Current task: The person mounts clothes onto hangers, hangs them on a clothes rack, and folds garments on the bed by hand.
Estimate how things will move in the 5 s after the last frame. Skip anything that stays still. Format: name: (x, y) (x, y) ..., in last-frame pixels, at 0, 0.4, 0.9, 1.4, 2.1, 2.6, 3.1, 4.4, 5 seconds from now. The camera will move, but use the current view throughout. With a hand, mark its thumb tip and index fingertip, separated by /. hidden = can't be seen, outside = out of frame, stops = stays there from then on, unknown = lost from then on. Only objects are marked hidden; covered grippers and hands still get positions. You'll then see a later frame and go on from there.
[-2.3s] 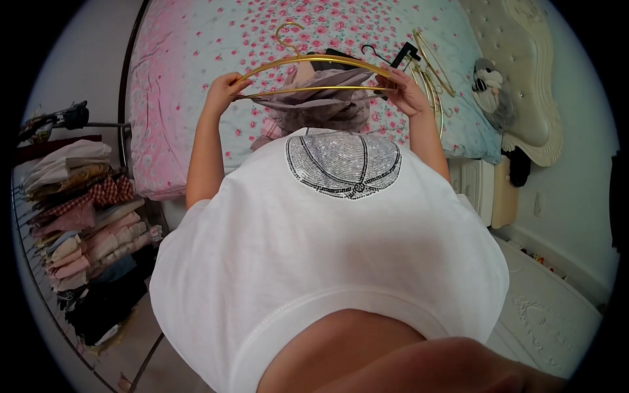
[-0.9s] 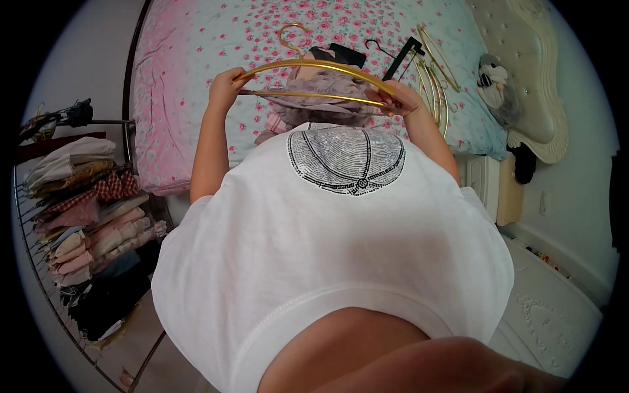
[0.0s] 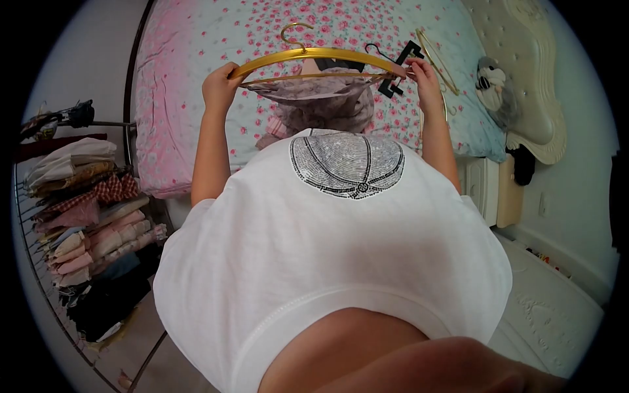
gold clothes hanger: (314, 55) (316, 55) (317, 61) (399, 39) (442, 61) (385, 0) (191, 26) (112, 209) (102, 297)
lilac patterned slip dress: (322, 100) (321, 102) (318, 105) (343, 98) (356, 107) (316, 99) (202, 148) (172, 256) (159, 316)
left hand: (247, 71)/(237, 72) (248, 75)/(241, 77) (257, 65)/(238, 42) (327, 92)/(324, 57) (330, 109)/(338, 97) (248, 79)/(246, 74) (135, 170)/(128, 167) (154, 298)/(150, 296) (171, 344)/(172, 343)
right hand: (413, 63)/(407, 59) (388, 72)/(389, 61) (371, 82)/(381, 80) (441, 90)/(446, 95) (470, 112)/(471, 118) (424, 50)/(426, 59) (260, 42)/(266, 48) (142, 189)/(150, 185) (106, 271)/(108, 267)

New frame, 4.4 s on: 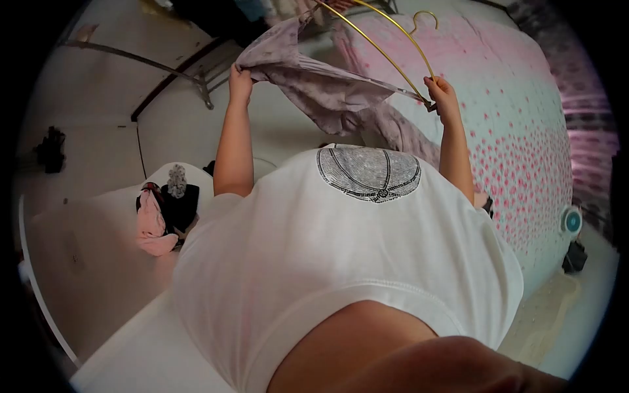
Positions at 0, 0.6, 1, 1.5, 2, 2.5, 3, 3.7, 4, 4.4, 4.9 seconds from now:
gold clothes hanger: (393, 23) outside outside outside outside outside outside outside (165, 4) (154, 11) (138, 31)
lilac patterned slip dress: (334, 103) (216, 74) (206, 44) (209, 15) (204, 8) (198, 10) (206, 24) (189, 22) (181, 28) (167, 34) (158, 46)
left hand: (247, 66)/(246, 58) (170, 93)/(170, 93) (197, 69)/(188, 68) (189, 30)/(181, 31) (163, 17)/(152, 16) (160, 12)/(156, 14) (152, 25)/(148, 30) (146, 29)/(143, 32) (142, 33)/(138, 38) (131, 42)/(126, 42) (126, 71)/(124, 73)
right hand: (426, 79)/(426, 87) outside outside outside outside outside (229, 0)/outside outside outside outside outside

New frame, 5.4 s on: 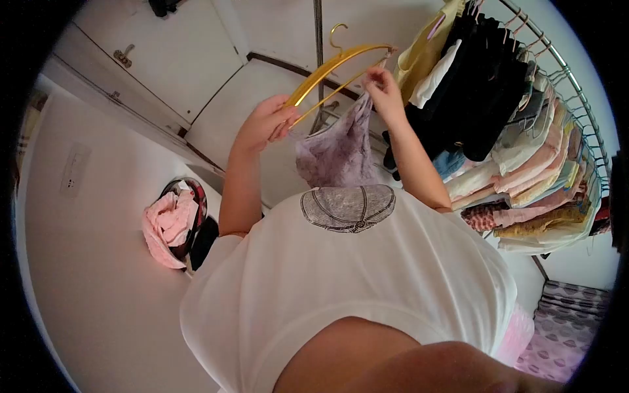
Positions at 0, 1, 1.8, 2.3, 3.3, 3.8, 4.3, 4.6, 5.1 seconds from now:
gold clothes hanger: (334, 62) outside outside outside outside (461, 9) stops
lilac patterned slip dress: (339, 155) (371, 93) (405, 77) (404, 89) (422, 64) (422, 78) (413, 92) (388, 97) (388, 97)
left hand: (294, 108)/(296, 112) outside outside outside (442, 12)/outside (429, 53)/(437, 42) (410, 92)/(419, 74) (423, 145)/(439, 127) (411, 284)/(438, 286)
right hand: (363, 83)/(367, 71) outside outside outside (449, 3)/(461, 4) (437, 24)/(454, 25) (398, 74)/(421, 74) (414, 123)/(441, 121) (411, 290)/(434, 307)

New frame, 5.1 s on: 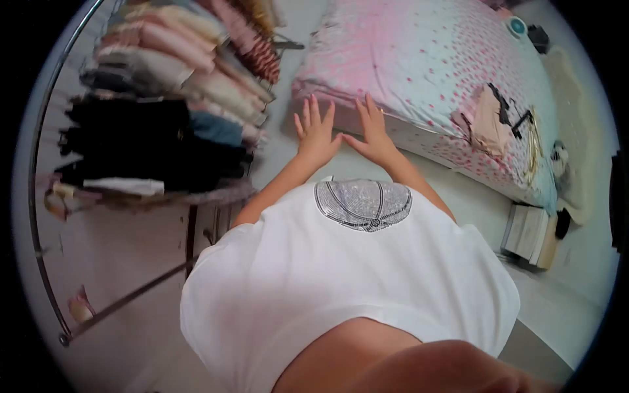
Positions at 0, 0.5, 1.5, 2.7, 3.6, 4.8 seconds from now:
peach garment with black trim: (492, 120) (492, 120) (492, 120) (487, 117) (511, 116) (525, 115)
left hand: (340, 136)/(331, 103) (428, 114)/(436, 89) (504, 120)/(511, 106) (484, 104)/(481, 92) (515, 113)/(515, 103) (535, 102)/(538, 98)
right hand: (345, 136)/(358, 99) (434, 127)/(458, 112) (528, 149)/(540, 151) (491, 138)/(489, 136) (519, 106)/(518, 102) (534, 117)/(535, 112)

